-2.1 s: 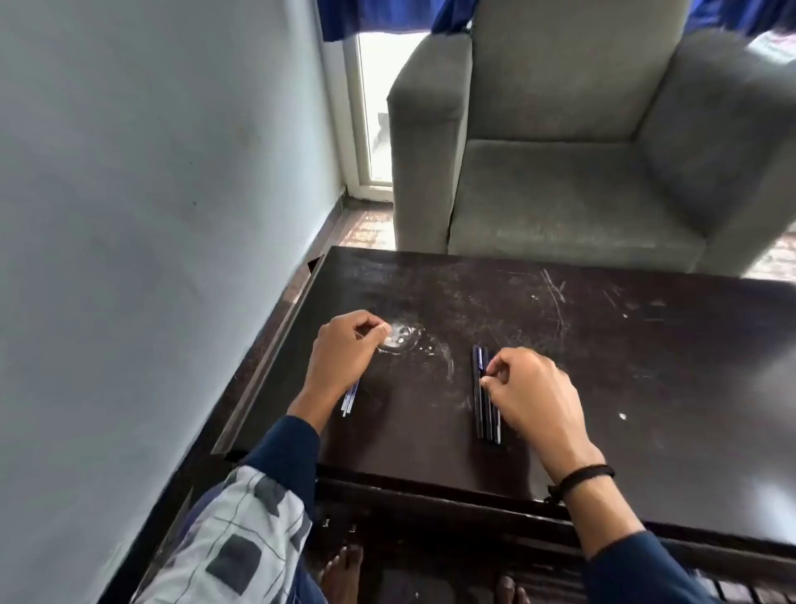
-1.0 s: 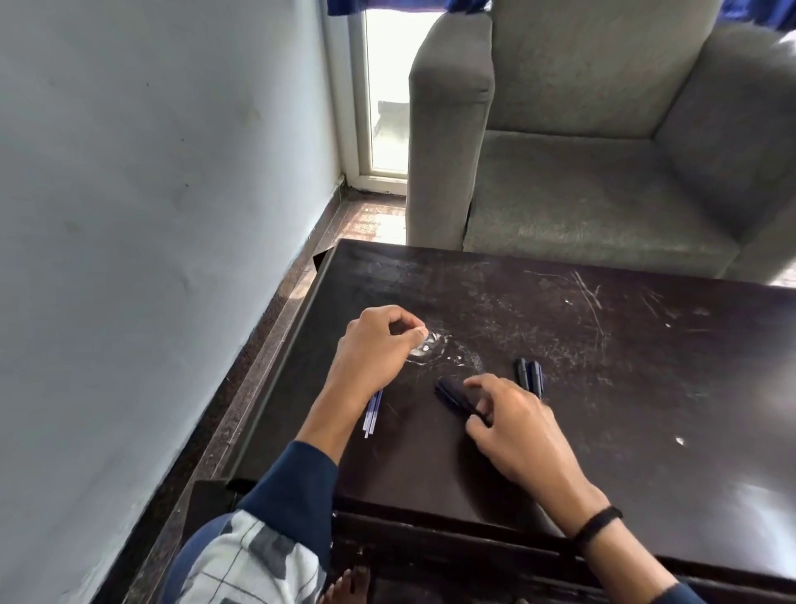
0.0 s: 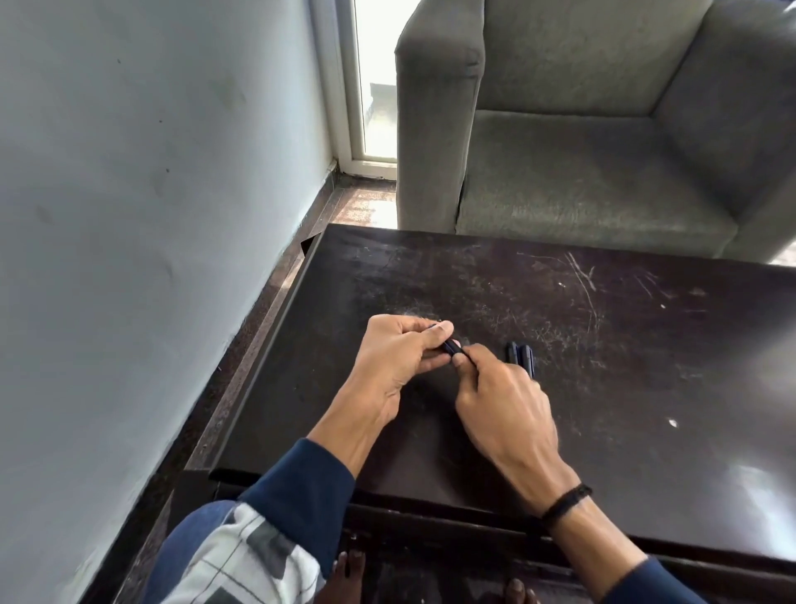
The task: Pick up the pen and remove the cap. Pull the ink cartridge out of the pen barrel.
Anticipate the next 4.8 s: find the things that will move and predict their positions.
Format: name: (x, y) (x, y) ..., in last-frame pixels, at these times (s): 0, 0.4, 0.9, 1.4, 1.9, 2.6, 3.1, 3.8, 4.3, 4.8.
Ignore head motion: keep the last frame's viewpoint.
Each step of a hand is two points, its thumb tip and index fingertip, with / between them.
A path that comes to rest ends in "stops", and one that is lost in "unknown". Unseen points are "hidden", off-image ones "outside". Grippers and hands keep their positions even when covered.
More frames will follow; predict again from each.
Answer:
black pen barrel: (470, 360) (476, 374) (515, 412) (488, 381) (458, 348) (474, 343) (473, 351) stops
black pen cap: (448, 342) (435, 337) (426, 365) (416, 398) stops
black and blue pen tip section: hidden hidden (494, 329) (507, 320) (503, 333) (495, 337) (492, 344) (495, 346) (492, 345) (484, 349)
left hand: (448, 329)/(448, 339) (432, 317)/(435, 322) (437, 378)/(416, 362) (485, 354)/(470, 365) (470, 356)/(483, 351) (468, 345)/(475, 361) (468, 350)/(449, 380) (470, 349)/(471, 372) (467, 349)/(460, 373) (468, 351)/(469, 371)
right hand: (461, 352)/(459, 362) (451, 348)/(467, 389) (488, 330)/(475, 349) (498, 326)/(482, 331) (497, 324)/(487, 337) (488, 326)/(475, 336) (483, 331)/(476, 343) (476, 349)/(477, 335) (472, 344)/(476, 334) (481, 333)/(481, 335)

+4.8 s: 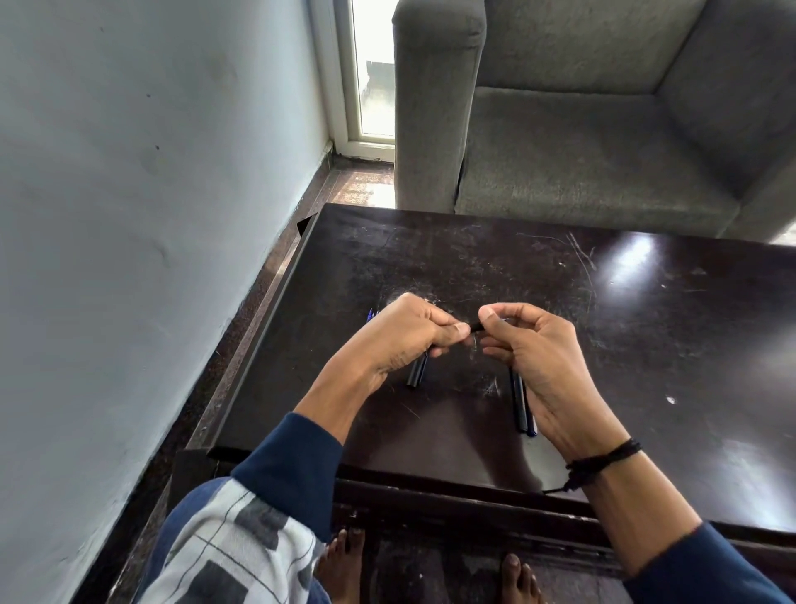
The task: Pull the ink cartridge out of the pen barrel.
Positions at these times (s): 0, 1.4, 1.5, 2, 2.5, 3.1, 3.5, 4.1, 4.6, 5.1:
black pen barrel: (470, 329) (469, 327) (469, 327) (469, 328) (467, 328) (457, 331) (451, 330) (445, 328) (440, 324) (430, 315)
black and blue pen tip section: (484, 325) (492, 321) (483, 322) (483, 323) (480, 326) (475, 331) (475, 333) (470, 331) (488, 326) (462, 322)
left hand: (468, 327)/(469, 347) (465, 328)/(465, 342) (464, 325)/(463, 342) (466, 327)/(467, 339) (465, 330)/(469, 336) (464, 338)/(469, 338) (462, 342)/(466, 337) (460, 341)/(461, 335) (456, 341)/(455, 329) (446, 327)/(448, 306)
right hand: (481, 309)/(481, 312) (479, 321)/(481, 307) (479, 311)/(482, 305) (482, 309)/(484, 306) (477, 314)/(479, 319) (474, 315)/(479, 333) (473, 316)/(475, 331) (467, 312)/(466, 325) stops

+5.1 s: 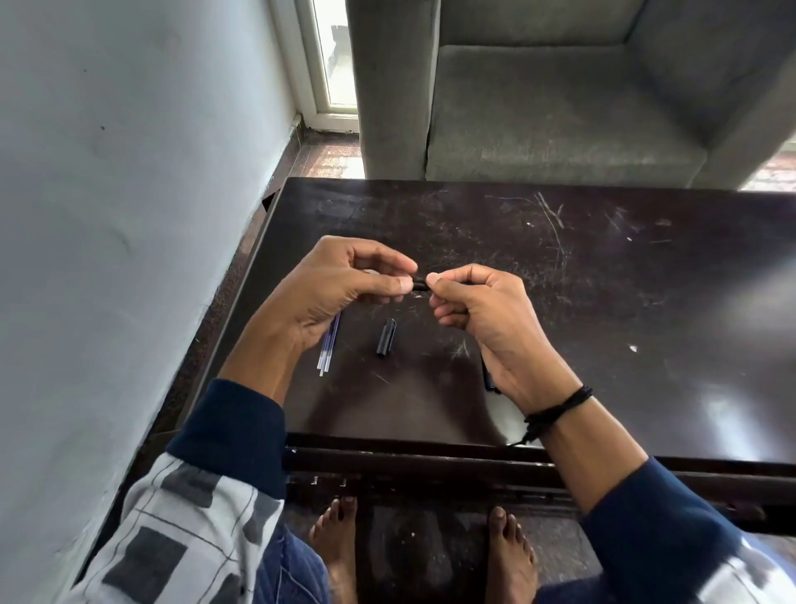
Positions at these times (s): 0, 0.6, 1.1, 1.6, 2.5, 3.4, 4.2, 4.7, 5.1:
black pen barrel: (392, 281) (387, 257) stops
black and blue pen tip section: (425, 286) (447, 280) (447, 280) (450, 290) (438, 287) (449, 292) stops
left hand: (408, 292)/(410, 272) (411, 264)/(414, 259) stops
right hand: (428, 280)/(433, 287) (448, 261)/(439, 276) (450, 267)/(444, 281) (444, 271)/(443, 282) (445, 281)/(448, 285) (447, 267)/(447, 281) stops

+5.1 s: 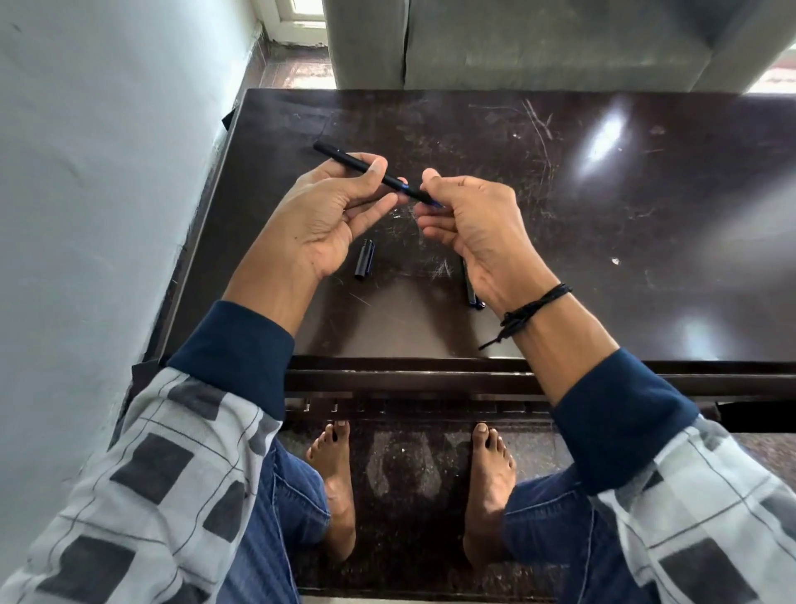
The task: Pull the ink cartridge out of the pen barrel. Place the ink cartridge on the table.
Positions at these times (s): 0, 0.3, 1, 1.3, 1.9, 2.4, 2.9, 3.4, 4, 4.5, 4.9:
black pen barrel: (356, 164) (356, 164) (354, 165) (353, 164) (300, 145) (306, 145) (336, 158) (353, 170) (331, 157) (333, 157) (309, 142)
black and blue pen tip section: (423, 197) (415, 192) (413, 193) (414, 192) (458, 200) (413, 262) (444, 238) stops
blue ink cartridge: hidden hidden hidden hidden (366, 163) (372, 160) (405, 169) (418, 176) (490, 182) (501, 250) (486, 253)
left hand: (384, 169)/(382, 165) (384, 169)/(383, 165) (382, 170)/(382, 165) (380, 167)/(380, 163) (329, 147)/(325, 144) (336, 145)/(331, 143) (364, 157)/(363, 155) (379, 170)/(378, 166) (362, 162)/(360, 159) (363, 161)/(362, 157) (338, 146)/(336, 141)
right hand: (426, 179)/(420, 197) (424, 188)/(423, 194) (420, 193)/(420, 198) (418, 199)/(424, 194) (450, 201)/(452, 188) (420, 262)/(415, 255) (417, 186)/(412, 185) (426, 179)/(426, 179) (496, 155)/(500, 159) (507, 224)/(511, 224) (487, 203)/(484, 208)

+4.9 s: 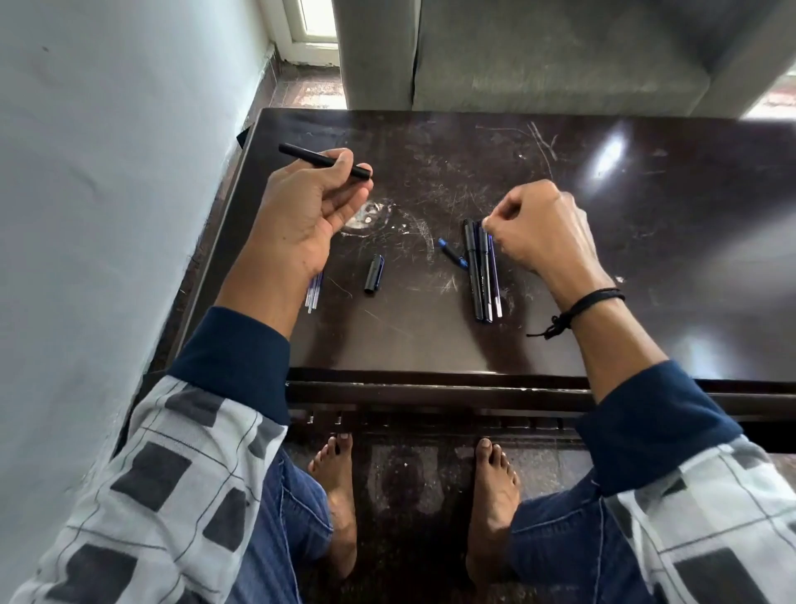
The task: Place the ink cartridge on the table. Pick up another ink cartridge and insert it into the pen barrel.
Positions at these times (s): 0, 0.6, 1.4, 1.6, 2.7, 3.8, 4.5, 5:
black pen barrel: (325, 161) (264, 150) (264, 146) (269, 144) (338, 163) (342, 174) (356, 181) (313, 164)
blue ink cartridge: (318, 284) (318, 284) (338, 267) (344, 270) (386, 202) (384, 216) (391, 218) (360, 200)
left hand: (353, 165)/(351, 160) (292, 150)/(292, 143) (295, 145)/(293, 139) (299, 145)/(299, 137) (364, 165)/(367, 165) (363, 187)/(369, 180) (377, 195)/(385, 192) (341, 174)/(343, 173)
right hand: (495, 220)/(491, 225) (343, 305)/(327, 287) (355, 300)/(341, 303) (350, 299)/(336, 297) (403, 201)/(399, 201) (397, 230)/(395, 220) (400, 225)/(402, 221) (430, 224)/(427, 219)

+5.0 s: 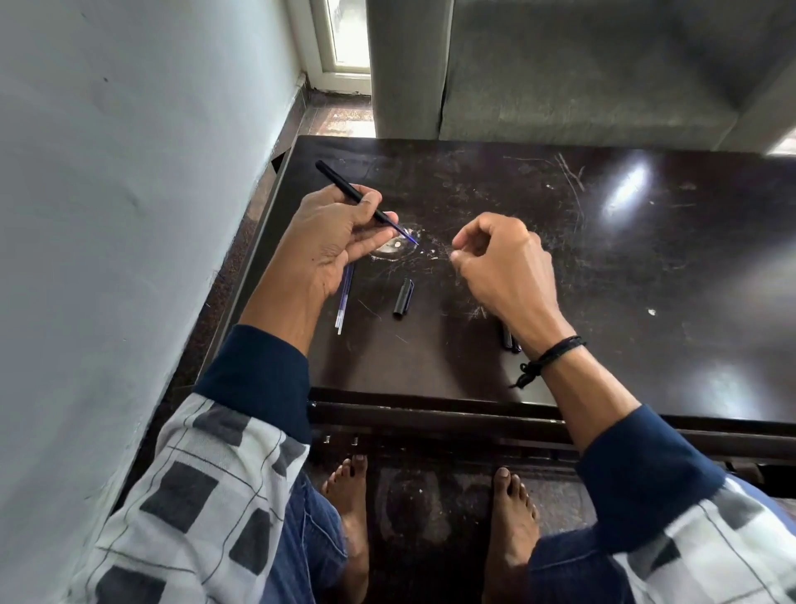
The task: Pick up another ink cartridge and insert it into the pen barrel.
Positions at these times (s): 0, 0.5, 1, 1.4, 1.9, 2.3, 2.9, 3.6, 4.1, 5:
black pen barrel: (352, 193) (359, 193) (363, 194) (366, 195) (367, 195) (369, 196) (378, 198) (393, 205) stops
black and blue pen tip section: hidden (480, 276) (460, 278) (444, 259) (446, 257) (449, 259) (445, 254) (439, 246) stops
blue ink cartridge: (399, 229) (406, 234) (413, 236) (414, 237) (416, 237) (419, 238) (423, 235) hidden hidden hidden
left hand: (377, 202)/(380, 201) (384, 204)/(385, 201) (387, 203)/(389, 200) (389, 206)/(392, 202) (391, 206)/(393, 203) (391, 206)/(395, 203) (402, 209)/(404, 206) (417, 216)/(418, 214) stops
right hand: (461, 252)/(458, 247) (484, 270)/(484, 265) (474, 281)/(461, 268) (452, 260)/(440, 252) (458, 261)/(443, 252) (456, 262)/(443, 253) (453, 259)/(441, 248) (444, 250)/(441, 240) (443, 247)/(438, 239) (431, 252)/(439, 241)

